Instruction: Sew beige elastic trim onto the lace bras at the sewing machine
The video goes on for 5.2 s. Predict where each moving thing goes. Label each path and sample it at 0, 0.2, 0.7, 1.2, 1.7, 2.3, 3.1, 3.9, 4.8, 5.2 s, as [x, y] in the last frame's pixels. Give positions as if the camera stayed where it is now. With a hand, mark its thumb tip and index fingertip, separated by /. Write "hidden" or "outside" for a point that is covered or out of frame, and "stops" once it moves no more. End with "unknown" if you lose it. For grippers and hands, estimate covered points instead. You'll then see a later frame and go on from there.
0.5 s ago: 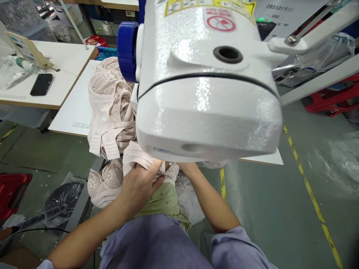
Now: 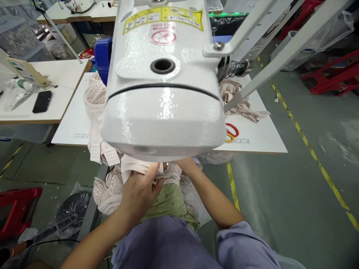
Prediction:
beige lace bra: [150, 167] [151, 168] [153, 169] [173, 194] [160, 185] [155, 186] [165, 178] [154, 181] [150, 181] [151, 181]
red and yellow scissors: [231, 133] [231, 133] [231, 133] [231, 133] [231, 133] [231, 133] [225, 132] [162, 211] [152, 214] [153, 212]
left hand: [159, 176]/[158, 159] [159, 177]/[156, 158] [159, 180]/[141, 157] [162, 218]/[168, 203] [158, 183]/[160, 197] [155, 187]/[158, 196] [155, 182]/[152, 190] [150, 182]/[152, 192] [145, 184]/[147, 194] [144, 182]/[147, 193]

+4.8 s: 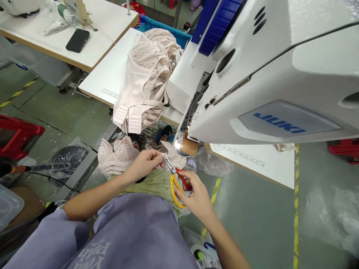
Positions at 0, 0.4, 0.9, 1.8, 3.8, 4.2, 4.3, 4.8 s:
beige lace bra: [171, 157] [171, 157] [173, 159] [185, 175] [171, 146] [171, 146] [170, 145] [175, 148]
red and yellow scissors: [178, 182] [179, 181] [233, 154] [259, 143] stops
left hand: [166, 157]/[163, 166] [166, 155]/[162, 166] [168, 155]/[164, 165] [182, 211]/[188, 164] [175, 163]/[186, 145] [174, 164]/[185, 146] [174, 163]/[185, 145] [180, 165]/[192, 146]
right hand: [178, 187]/[178, 173] [179, 183]/[177, 173] [228, 162]/[233, 152] [203, 168]/[195, 168] [199, 136]/[197, 135] [208, 131]/[207, 129] [209, 133]/[207, 131] [205, 145]/[202, 143]

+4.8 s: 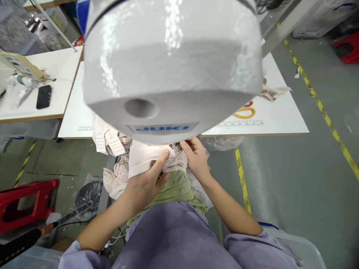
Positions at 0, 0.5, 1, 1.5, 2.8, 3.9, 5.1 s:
beige lace bra: [154, 159] [158, 159] [177, 175] [181, 179] [188, 161] [204, 201] [169, 183]
left hand: [166, 174]/[167, 151] [169, 174]/[158, 147] [199, 221]/[188, 183] [179, 202]/[192, 181] [154, 170]/[156, 158] [183, 177]/[176, 179] [181, 198]/[188, 209]
right hand: [182, 141]/[180, 140] [181, 150]/[180, 145] [189, 173]/[187, 179] [188, 193]/[193, 203] [233, 159]/[240, 156] [198, 160]/[202, 162] [195, 154]/[195, 139]

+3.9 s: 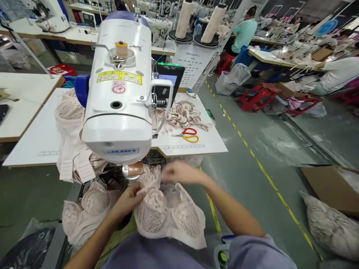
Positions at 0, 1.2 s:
beige lace bra: [167, 213] [138, 201]
left hand: [151, 194]/[146, 198] [146, 210]/[154, 223]
right hand: [160, 176]/[164, 178] [158, 171]/[159, 160]

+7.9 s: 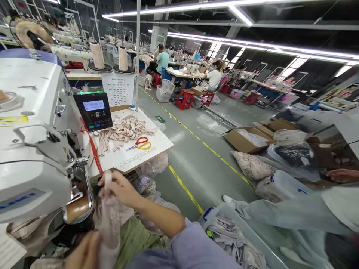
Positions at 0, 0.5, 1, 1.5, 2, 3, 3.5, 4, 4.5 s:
beige lace bra: [111, 220] [140, 206] [102, 254] [90, 264] [94, 257] [94, 267] [91, 256] stops
right hand: [104, 185]/[105, 185] [167, 162]/[170, 162] [117, 225]/[120, 219] outside/[92, 267] [96, 258]/[97, 257] [86, 262]/outside [87, 261]/outside [94, 235]/[95, 241] [93, 245]/[91, 254]

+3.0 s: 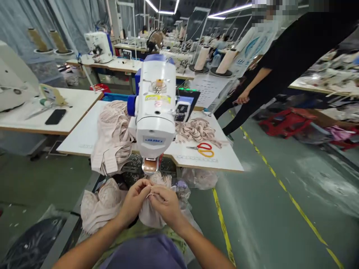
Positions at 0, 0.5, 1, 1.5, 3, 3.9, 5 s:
beige lace bra: [155, 202] [154, 194] [155, 193] [154, 192] [154, 184] [159, 178] [161, 175]
left hand: [150, 185]/[150, 188] [149, 187]/[149, 192] [152, 188]/[153, 190] [151, 187]/[153, 189] [143, 173]/[149, 168] [147, 173]/[151, 169] [146, 173]/[150, 171]
right hand: [152, 195]/[148, 196] [152, 195]/[148, 196] [159, 184]/[158, 188] [158, 189]/[155, 193] [156, 168]/[153, 164] [161, 163]/[162, 167] [160, 161]/[159, 160]

